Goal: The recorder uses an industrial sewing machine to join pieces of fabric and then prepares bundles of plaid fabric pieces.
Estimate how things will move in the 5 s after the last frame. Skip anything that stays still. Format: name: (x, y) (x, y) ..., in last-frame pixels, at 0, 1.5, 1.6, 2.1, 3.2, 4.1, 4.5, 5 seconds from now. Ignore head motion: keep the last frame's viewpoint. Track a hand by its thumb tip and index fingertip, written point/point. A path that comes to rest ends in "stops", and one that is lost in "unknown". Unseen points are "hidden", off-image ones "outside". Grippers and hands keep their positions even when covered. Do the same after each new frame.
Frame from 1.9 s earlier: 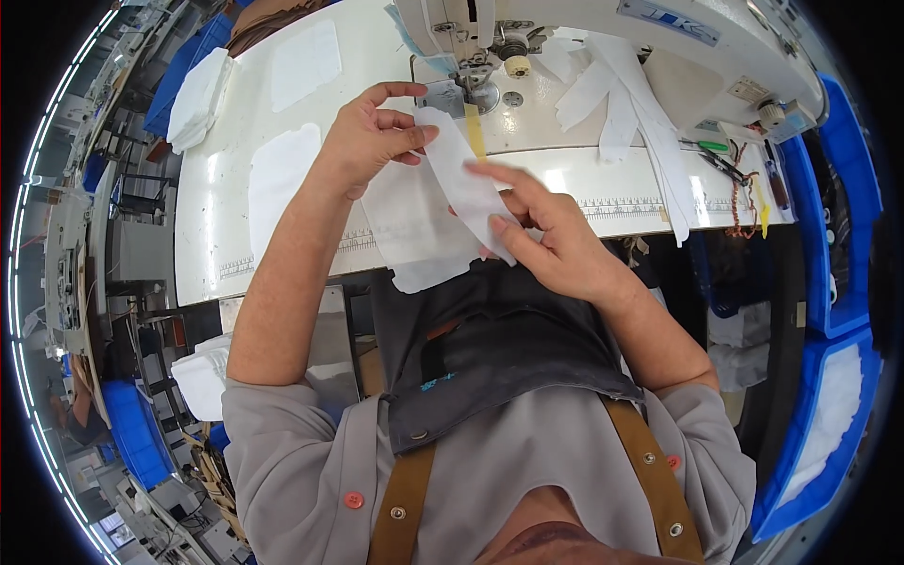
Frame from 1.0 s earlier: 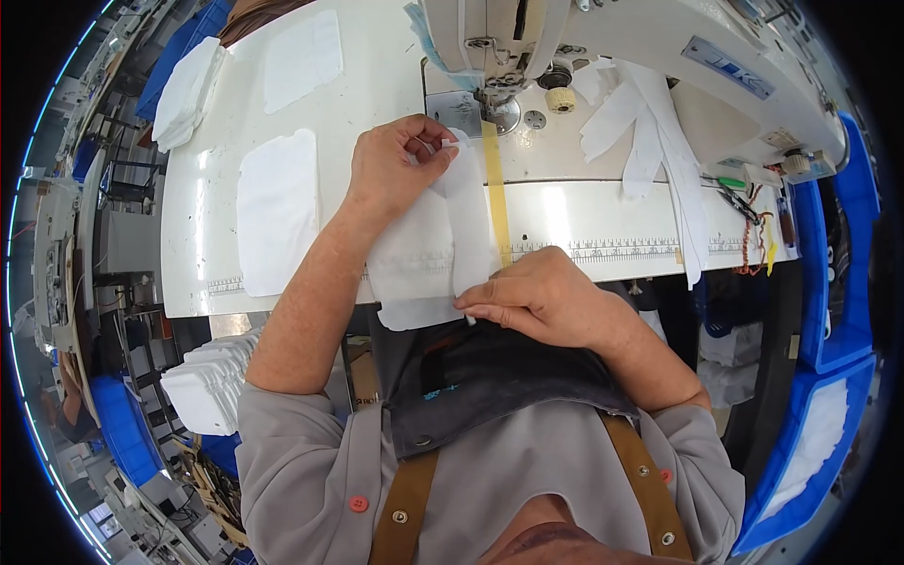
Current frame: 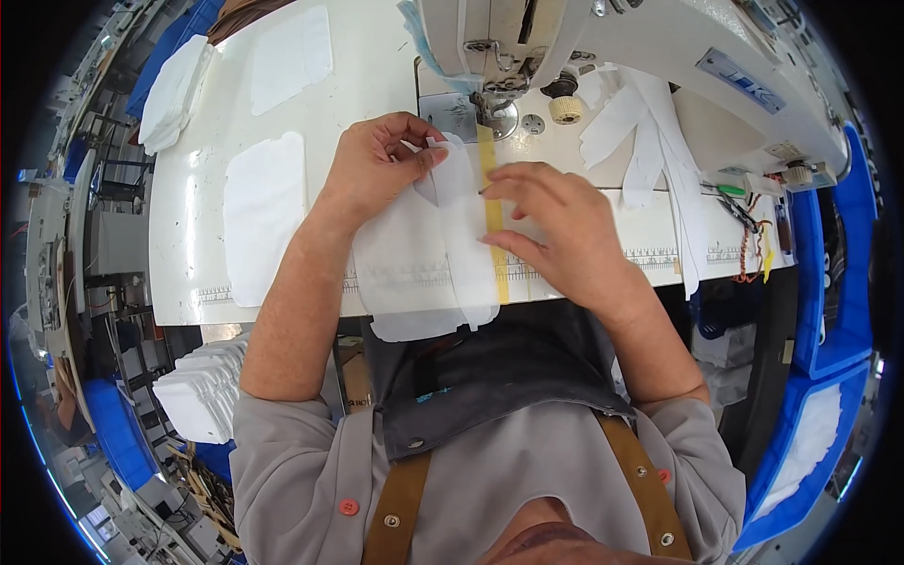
white fabric panel: (418, 251) (421, 252) (423, 233) (424, 214) (429, 184) (431, 177) stops
narrow white fabric strip: (468, 233) (471, 232) (471, 215) (473, 206) (475, 186) (476, 181) stops
left hand: (440, 157)/(437, 147) (455, 172)/(466, 152) (463, 159)/(473, 138) (469, 148)/(475, 126) (466, 271)/(480, 248) (468, 259)/(481, 237) (466, 252)/(476, 239) (461, 249)/(472, 237)
right hand: (511, 225)/(508, 167) (492, 230)/(489, 193) (494, 214)/(491, 179) (495, 197)/(496, 164) (523, 266)/(514, 249) (507, 302)/(505, 261) (504, 308)/(509, 267) (503, 306)/(507, 256)

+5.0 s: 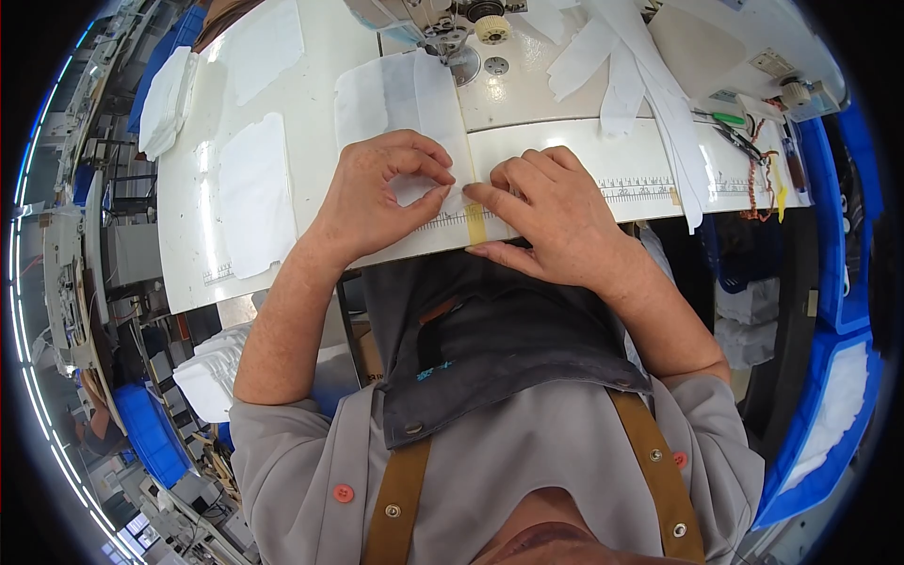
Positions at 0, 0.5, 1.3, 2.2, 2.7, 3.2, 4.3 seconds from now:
white fabric panel: (394, 124) (395, 124) (396, 136) (388, 66) (390, 58) (324, 22) (271, 52)
narrow white fabric strip: (439, 121) (441, 121) (433, 123) (422, 69) (426, 51) (331, 7) (296, 33)
left hand: (436, 195)/(446, 182) (437, 204)/(445, 198) (451, 170)/(455, 129) (439, 100)/(441, 72) (379, 22)/(346, 14) (307, 1)/(276, 1) (287, 207)/(282, 202)
right hand: (485, 249)/(481, 195) (486, 252)/(485, 209) (491, 228)/(483, 190) (469, 135)/(466, 100) (466, 119)/(465, 88) (468, 116)/(461, 83) (422, 173)/(405, 154)

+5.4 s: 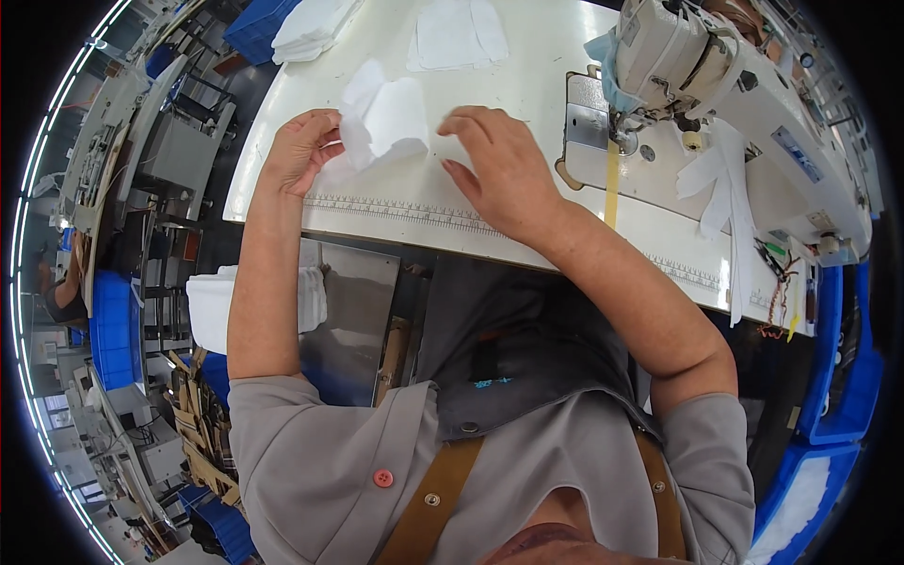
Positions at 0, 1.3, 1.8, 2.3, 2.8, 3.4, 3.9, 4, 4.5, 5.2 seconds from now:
white fabric panel: (370, 124) (560, 171) (557, 176) (574, 176) (574, 176) (543, 189) (546, 181) (545, 180) (540, 183) (539, 183)
narrow white fabric strip: hidden hidden (680, 120) (640, 261) (577, 188) (574, 190) (570, 186) (569, 186) (569, 181) (572, 178)
left hand: (336, 116)/(342, 117) (566, 230)/(573, 183) (580, 236)/(573, 166) (622, 257)/(634, 238) (575, 124)/(567, 121) (580, 140)/(565, 134) (582, 129)/(573, 119) (581, 127)/(574, 117) (573, 125)/(565, 114) (575, 132)/(564, 123)
right hand: (454, 161)/(453, 140) (678, 254)/(685, 243) (673, 128)/(686, 125) (671, 300)/(678, 292) (583, 262)/(582, 231) (583, 254)/(575, 233) (585, 248)/(575, 223) stops

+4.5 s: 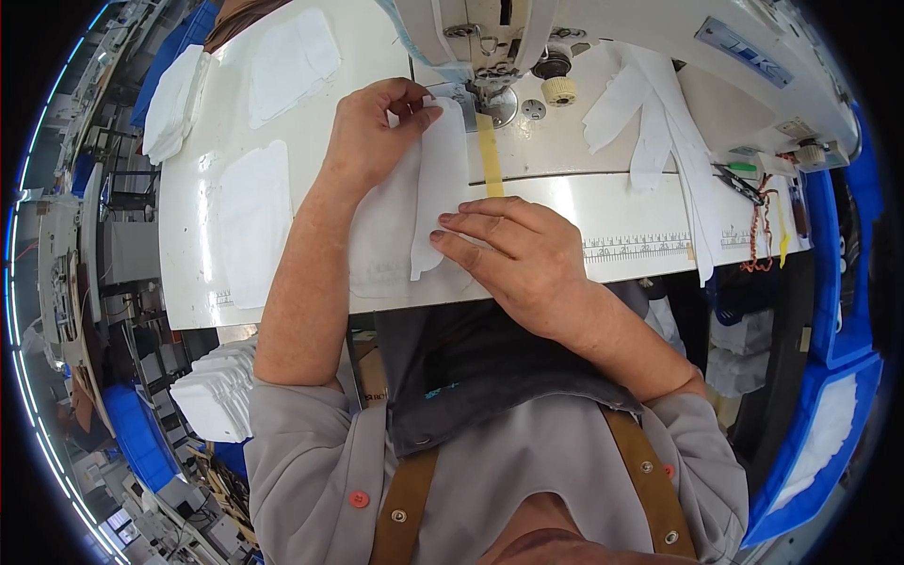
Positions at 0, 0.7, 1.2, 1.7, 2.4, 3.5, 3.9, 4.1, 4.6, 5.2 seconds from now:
white fabric panel: (393, 216) (397, 212) (398, 208) (423, 216) (428, 197) (440, 178) (438, 178) (437, 176) (429, 176) (419, 131)
narrow white fabric strip: (441, 186) (447, 179) (447, 177) (471, 186) (476, 171) (482, 170) (481, 170) (480, 170) (475, 164) (466, 123)
left hand: (434, 111)/(424, 101) (442, 117)/(429, 109) (443, 108)/(429, 95) (465, 176)/(466, 136) (472, 155)/(473, 116) (478, 246)/(490, 241) (479, 248)/(488, 243) (481, 251)/(490, 245) (478, 216)/(493, 179) (472, 169)/(481, 133)
right hand: (474, 259)/(451, 236) (481, 255)/(459, 233) (482, 258)/(463, 239) (499, 267)/(502, 249) (511, 243)/(512, 228) (526, 280)/(514, 258) (525, 280)/(523, 262) (526, 267)/(525, 242) (525, 262)/(518, 236) (515, 203)/(511, 180)

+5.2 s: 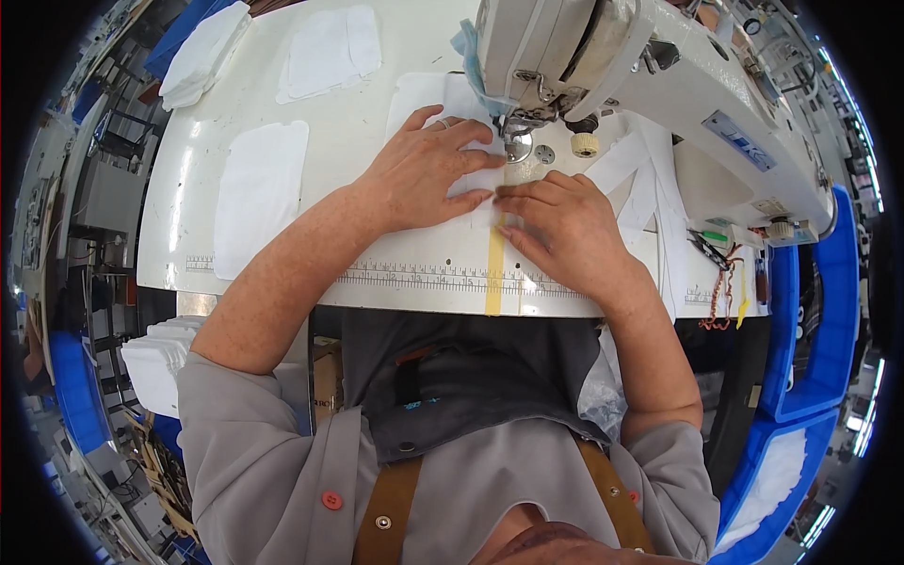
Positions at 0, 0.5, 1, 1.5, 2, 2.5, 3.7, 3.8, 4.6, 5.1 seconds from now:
white fabric panel: (441, 148) (445, 105) (427, 107) (338, 38) (326, 51) stops
narrow white fabric strip: (480, 153) (480, 130) (456, 138) (367, 35) (358, 47) stops
white fabric panel: (260, 195) (260, 195) (260, 195) (260, 195) (257, 205) (284, 237) (227, 151) (217, 149) (98, 157) (454, 234)
left hand: (476, 195)/(492, 164) (477, 140)/(480, 112) (423, 89)/(414, 66) (319, 26)/(289, 6) (286, 205)/(270, 196) (320, 230)/(320, 227) (168, 141)/(172, 148) (165, 137)/(168, 144) (63, 150)/(77, 135) (462, 254)/(465, 204)
right hand: (511, 233)/(512, 212) (506, 197)/(512, 166) (500, 199)/(509, 165) (508, 196)/(511, 160) (511, 201)/(504, 178) (356, 237)/(362, 233) (410, 224)/(418, 220) (402, 222)/(409, 216) (260, 232)/(261, 159) (591, 235)/(602, 217)

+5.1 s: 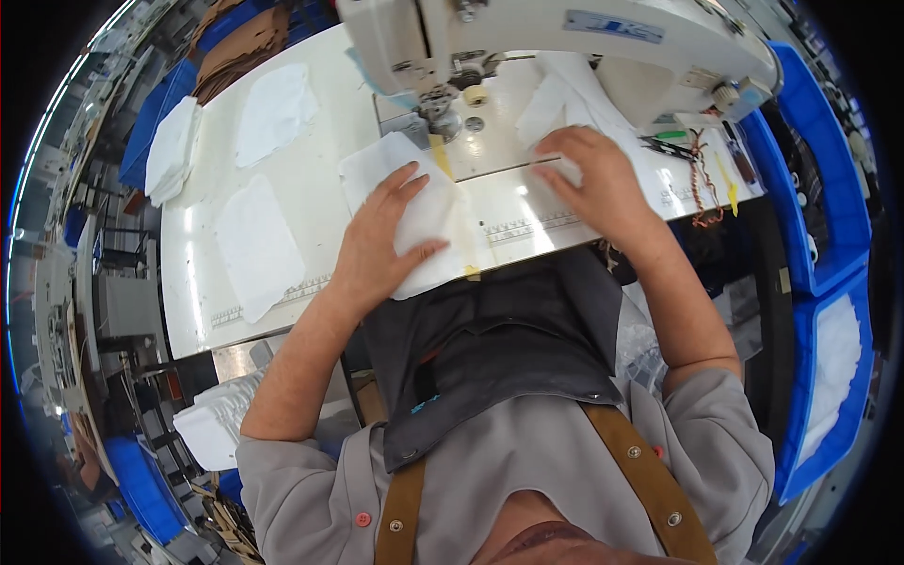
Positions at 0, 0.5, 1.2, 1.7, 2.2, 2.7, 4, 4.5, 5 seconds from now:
white fabric panel: (407, 212) (413, 215) (388, 222) (393, 234) stops
narrow white fabric strip: hidden (599, 113) (612, 140) (521, 137) (486, 188) (484, 196) (439, 209) stops
left hand: (432, 233)/(421, 191) (454, 286)/(423, 193) (430, 258)/(386, 182) (501, 179)/(487, 155) (463, 188)/(464, 169) (464, 194)/(452, 180) (409, 157)/(394, 154) stops
right hand: (539, 174)/(541, 155) (582, 98)/(582, 94) (609, 122)/(614, 118) (559, 155)/(565, 149) (501, 213)/(518, 205) (496, 213)/(527, 212) (465, 210)/(435, 185) (469, 205)/(441, 179) (471, 205)/(445, 180)

